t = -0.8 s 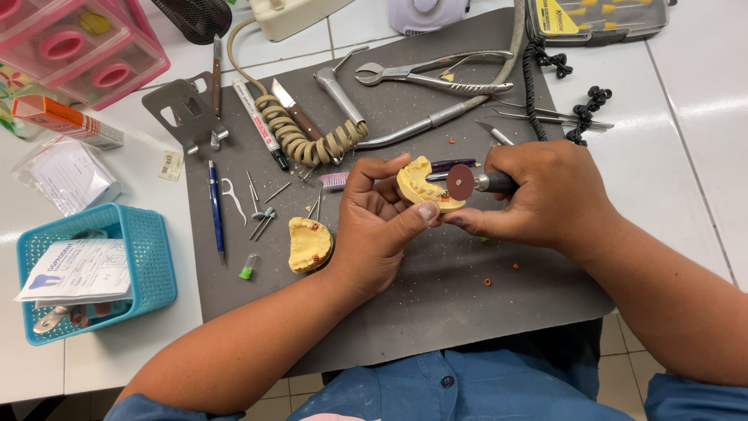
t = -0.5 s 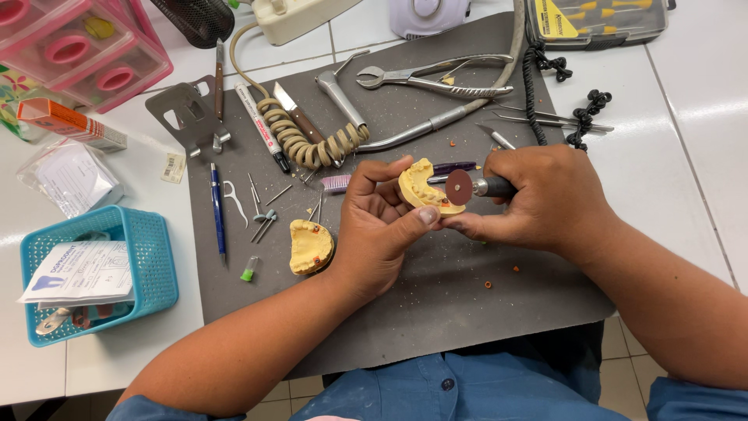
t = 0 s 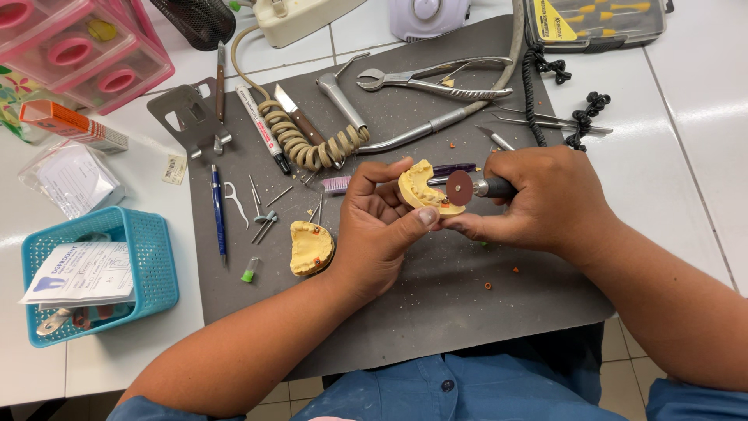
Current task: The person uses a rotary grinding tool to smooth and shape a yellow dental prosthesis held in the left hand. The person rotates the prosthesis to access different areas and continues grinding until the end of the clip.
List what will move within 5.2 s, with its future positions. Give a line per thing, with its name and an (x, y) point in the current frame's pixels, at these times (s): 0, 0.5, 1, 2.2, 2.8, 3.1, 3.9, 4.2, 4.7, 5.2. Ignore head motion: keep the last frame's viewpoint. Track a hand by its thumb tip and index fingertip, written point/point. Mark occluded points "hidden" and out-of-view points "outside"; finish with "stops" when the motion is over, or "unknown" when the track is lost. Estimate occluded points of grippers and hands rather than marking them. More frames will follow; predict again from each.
yellow dental prosthesis model: (423, 193) (424, 193) (422, 190) (418, 178) (429, 186) (439, 189) (425, 184) (419, 183) (420, 183) (417, 191)
rotary grinding tool with red disc: (490, 187) (490, 187) (489, 186) (508, 177) (504, 185) (505, 183) (508, 176) (501, 178) (497, 178) (491, 187)
left hand: (429, 214)/(408, 165) (429, 211)/(411, 164) (426, 207)/(408, 163) (418, 199)/(403, 153) (416, 192)/(422, 148) (434, 214)/(432, 147) (426, 208)/(404, 156) (424, 209)/(399, 144) (429, 211)/(402, 157) (426, 215)/(402, 164)
right hand: (453, 230)/(501, 194) (453, 231)/(502, 195) (454, 223)/(501, 194) (455, 216)/(509, 185) (454, 227)/(503, 189) (458, 221)/(502, 187) (457, 212)/(507, 184) (456, 211)/(506, 184) (458, 212)/(505, 186) (456, 220)/(505, 191)

